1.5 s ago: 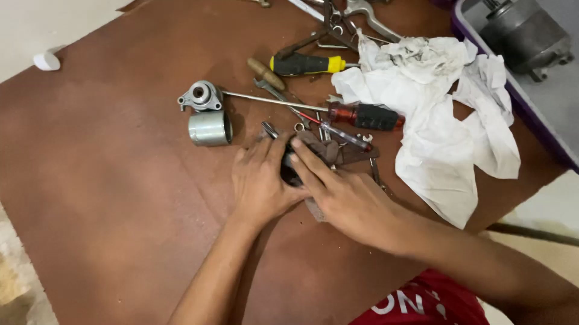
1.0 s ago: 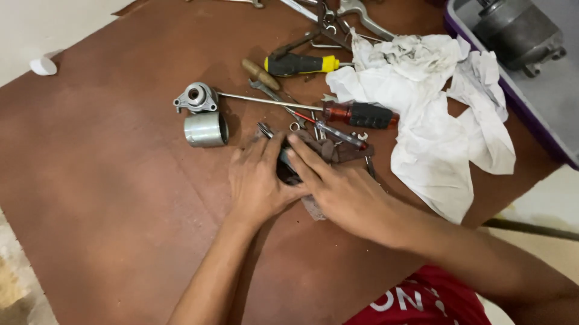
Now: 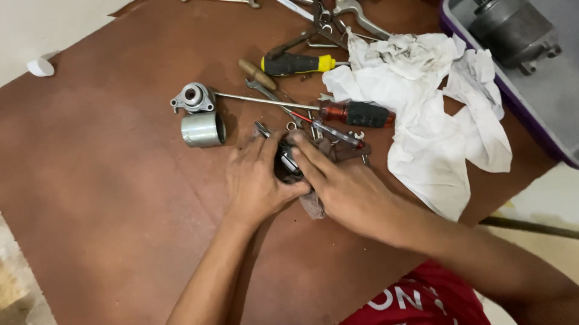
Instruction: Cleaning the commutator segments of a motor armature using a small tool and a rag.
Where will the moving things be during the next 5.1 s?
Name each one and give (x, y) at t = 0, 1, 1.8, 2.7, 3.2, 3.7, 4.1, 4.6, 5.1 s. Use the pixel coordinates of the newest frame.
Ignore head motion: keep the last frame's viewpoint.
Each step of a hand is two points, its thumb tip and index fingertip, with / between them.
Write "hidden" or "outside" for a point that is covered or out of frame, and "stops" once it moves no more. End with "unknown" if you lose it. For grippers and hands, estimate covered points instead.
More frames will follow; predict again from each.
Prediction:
flat gray metal blade: hidden hidden (330, 127) (331, 124) (344, 113) (332, 126) (326, 128) stops
left hand: (310, 183)/(284, 131) (309, 181)/(283, 131) (305, 187)/(283, 128) (310, 182)/(286, 131) (295, 192)/(285, 144) (289, 190)/(283, 146) (295, 188)/(287, 143) (303, 185)/(293, 138) (311, 181)/(290, 135)
right hand: (324, 182)/(297, 146) (328, 193)/(293, 150) (341, 162)/(303, 130) (346, 153)/(307, 126) (359, 122)/(341, 102) (347, 131)/(335, 120) (344, 138)/(331, 127) stops

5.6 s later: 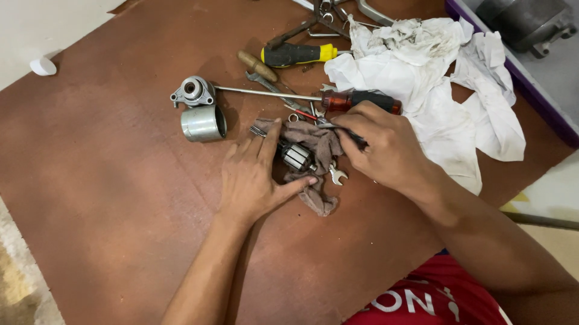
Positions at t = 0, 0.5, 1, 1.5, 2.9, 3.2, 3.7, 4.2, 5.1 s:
motor armature: (295, 155) (295, 154) (298, 149) (294, 149) (292, 148) (280, 142) (297, 147) (296, 152) (293, 156)
brown rag: (319, 160) (319, 160) (319, 160) (319, 160) (319, 160) (319, 160) (319, 160) (319, 160) (311, 189)
flat gray metal blade: (335, 127) (342, 127) (351, 123) (336, 125) hidden hidden (351, 154) (331, 121) (303, 120)
left hand: (314, 182)/(280, 121) (315, 170)/(280, 145) (309, 175)/(290, 131) (307, 174)/(287, 131) (302, 177)/(287, 125) (300, 178)/(283, 126) (301, 181)/(284, 123) (304, 180)/(289, 137) (302, 179)/(279, 153)
right hand: (339, 130)/(335, 125) (340, 128)/(336, 123) (346, 119)/(341, 113) (356, 148)/(354, 143) (303, 152)/(293, 149) (293, 145)/(292, 145) (323, 110)/(321, 112) (346, 160)/(348, 150) (317, 156)/(312, 152)

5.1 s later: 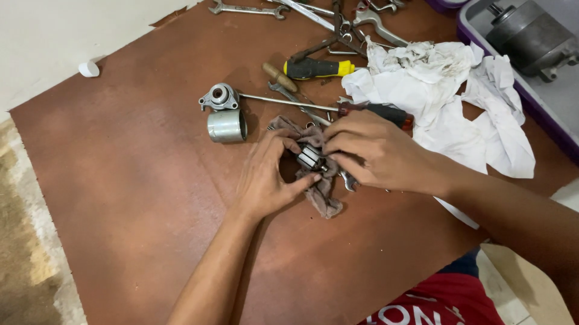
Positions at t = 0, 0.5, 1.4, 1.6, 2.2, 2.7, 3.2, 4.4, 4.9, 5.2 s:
motor armature: (308, 157) (307, 156) (294, 162) (293, 161) (266, 175) (283, 178) (302, 163) (299, 208) (295, 205) (296, 195)
brown rag: (324, 176) (325, 167) (319, 170) (321, 172) (323, 179) (311, 149) stops
small dark piece of sandpaper: hidden hidden hidden hidden hidden (353, 167) (360, 162) (323, 191) hidden hidden
left hand: (316, 180)/(296, 153) (318, 178)/(293, 139) (309, 176)/(291, 151) (306, 176)/(288, 148) (266, 152)/(268, 146) (221, 145)/(245, 134) (224, 134)/(260, 107) (306, 235)/(277, 203) (298, 226)/(279, 229) (292, 214)/(275, 229)
right hand: (331, 155)/(326, 152) (327, 141)/(318, 138) (324, 155)/(331, 156) (324, 152)/(334, 158) (334, 158)/(340, 163) (334, 167)/(328, 165) (336, 168)/(334, 158) (322, 203)/(305, 191) (317, 202)/(317, 201) (315, 183)/(309, 181)

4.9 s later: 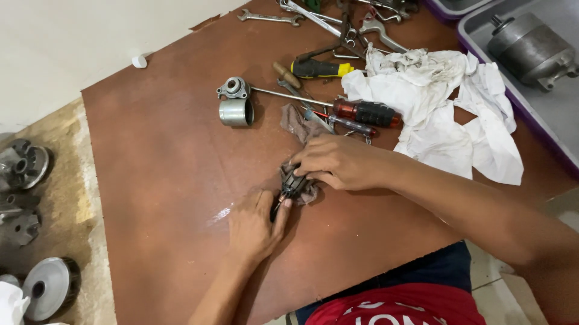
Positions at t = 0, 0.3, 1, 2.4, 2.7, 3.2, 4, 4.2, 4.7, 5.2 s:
motor armature: (292, 184) (293, 175) (290, 175) (293, 172) (292, 172) (295, 172) (293, 175) stops
left hand: (291, 202)/(275, 204) (288, 191)/(272, 203) (286, 188)/(274, 201) (287, 188)/(274, 200) (287, 189)/(275, 200) (285, 190)/(274, 204) (289, 188)/(277, 203) (291, 188)/(281, 207) (295, 192)/(281, 209) (295, 193)/(283, 211)
right hand: (303, 176)/(304, 176) (302, 158)/(298, 156) (295, 161)/(287, 162) (296, 157)/(289, 156) (294, 168)/(282, 163) (296, 148)/(293, 148) (303, 170)/(293, 159) (305, 171)/(297, 162) (308, 170)/(299, 165) (303, 173)/(297, 172)

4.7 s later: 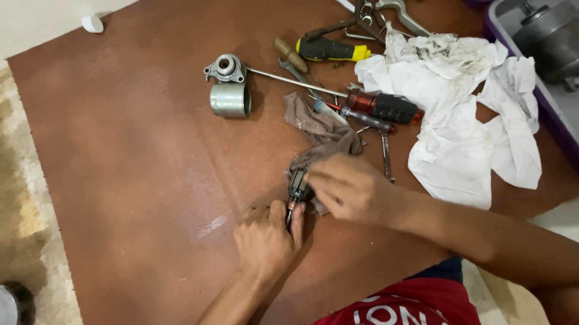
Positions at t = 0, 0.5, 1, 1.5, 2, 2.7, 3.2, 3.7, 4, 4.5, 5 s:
right hand: (317, 181)/(308, 177) (311, 185)/(305, 185) (310, 188)/(305, 189) (315, 175)/(309, 169) (308, 189)/(307, 191) (308, 191)/(304, 191) (317, 178)/(309, 173) (311, 175)/(308, 177) (309, 189)/(306, 190) (316, 177)/(311, 178) (310, 176)/(307, 181)

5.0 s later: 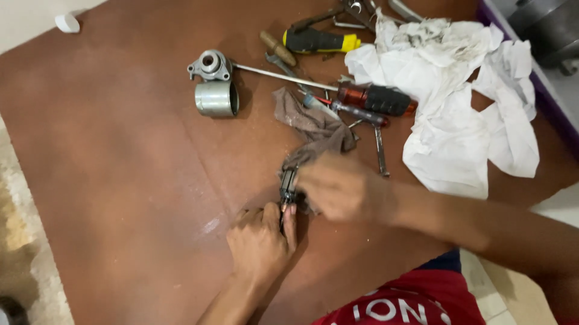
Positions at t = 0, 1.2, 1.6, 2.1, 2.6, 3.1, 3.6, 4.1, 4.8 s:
right hand: (300, 176)/(298, 181) (300, 186)/(295, 187) (310, 174)/(304, 171) (306, 178)/(299, 182) (302, 189)/(295, 189) (301, 186)/(296, 185) (309, 180)/(301, 176) (299, 180)/(305, 186) (305, 178)/(302, 182)

